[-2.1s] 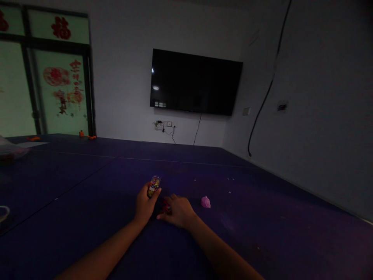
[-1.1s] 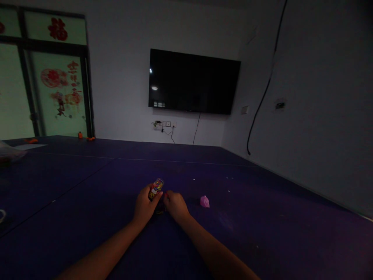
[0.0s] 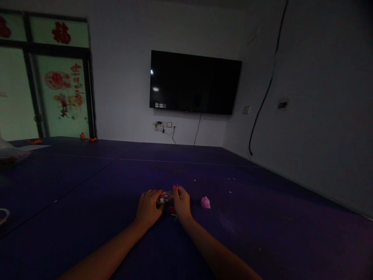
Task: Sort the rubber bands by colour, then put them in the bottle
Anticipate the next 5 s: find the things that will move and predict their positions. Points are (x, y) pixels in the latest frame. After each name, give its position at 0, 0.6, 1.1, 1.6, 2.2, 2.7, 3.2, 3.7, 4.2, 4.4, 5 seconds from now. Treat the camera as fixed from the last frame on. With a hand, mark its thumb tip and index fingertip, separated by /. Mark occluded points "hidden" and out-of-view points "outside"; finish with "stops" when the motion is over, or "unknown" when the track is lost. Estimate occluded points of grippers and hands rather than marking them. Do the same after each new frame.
small clear bottle with colourful label: (165, 198) (164, 197) (165, 197) (168, 200) (168, 201) (168, 202) (167, 202) (169, 202) (169, 203) (169, 202) (158, 190)
left hand: (161, 204)/(165, 194) (160, 203)/(163, 192) (162, 204)/(165, 194) (162, 205)/(167, 194) (163, 207)/(168, 196) (164, 207)/(169, 197) (163, 206)/(167, 196) (166, 207)/(169, 198) (165, 208)/(169, 199) (165, 208)/(169, 198) (162, 193)/(159, 186)
right hand: (175, 187)/(174, 196) (173, 190)/(170, 191) (175, 191)/(168, 193) (181, 185)/(168, 194) (182, 185)/(169, 191) (178, 186)/(166, 191) (180, 184)/(168, 179) (177, 183)/(168, 182) (180, 182)/(174, 178) (182, 181)/(171, 178) (178, 187)/(168, 182)

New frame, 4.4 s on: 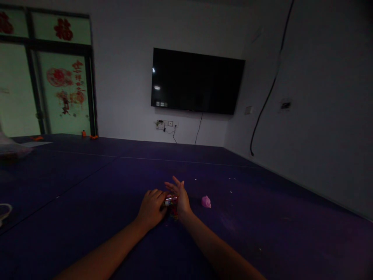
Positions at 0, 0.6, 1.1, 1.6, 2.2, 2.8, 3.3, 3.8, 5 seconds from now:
small clear bottle with colourful label: (170, 201) (159, 188) (161, 191) (163, 195) (164, 199) (164, 200) (166, 198) (166, 198) (153, 186)
bunch of coloured rubber bands: (174, 210) (171, 209) (168, 208) (169, 208) (169, 209) (167, 218) (167, 218) (167, 218) (166, 212)
left hand: (166, 206)/(170, 196) (163, 191)/(160, 185) (166, 195)/(163, 188) (168, 199)/(165, 193) (165, 202)/(168, 193) (167, 203)/(169, 195) (164, 203)/(169, 194) (163, 204)/(168, 195) (159, 188)/(156, 185)
right hand: (183, 180)/(172, 177) (179, 185)/(169, 181) (173, 192)/(166, 185) (173, 194)/(163, 193) (172, 193)/(165, 182) (167, 199)/(160, 200) (160, 200)/(159, 201) (159, 200)/(158, 200) (167, 193)/(158, 206)

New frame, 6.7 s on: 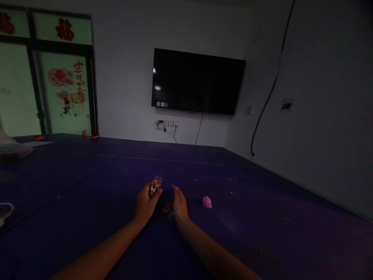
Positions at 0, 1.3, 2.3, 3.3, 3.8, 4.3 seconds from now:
small clear bottle with colourful label: (155, 187) (156, 187) (171, 204) (169, 203) (168, 203) (164, 197)
bunch of coloured rubber bands: (168, 212) hidden (183, 194) (175, 195) (175, 201) (172, 203)
left hand: (161, 189)/(157, 185) (162, 190)/(158, 186) (167, 208)/(171, 197) (167, 208)/(169, 199) (166, 207)/(167, 200) (164, 201)/(165, 192)

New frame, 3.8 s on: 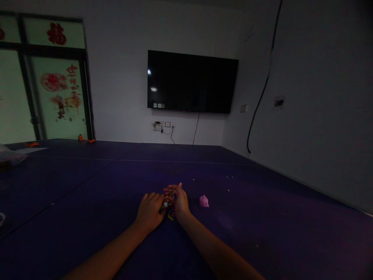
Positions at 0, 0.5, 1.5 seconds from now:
small clear bottle with colourful label: (166, 204) (161, 198) (158, 194)
left hand: (164, 208)/(165, 201) (161, 202)/(162, 193) (161, 197)/(159, 189)
right hand: (180, 182)/(169, 188) (174, 186)/(164, 182) (168, 190)/(164, 184)

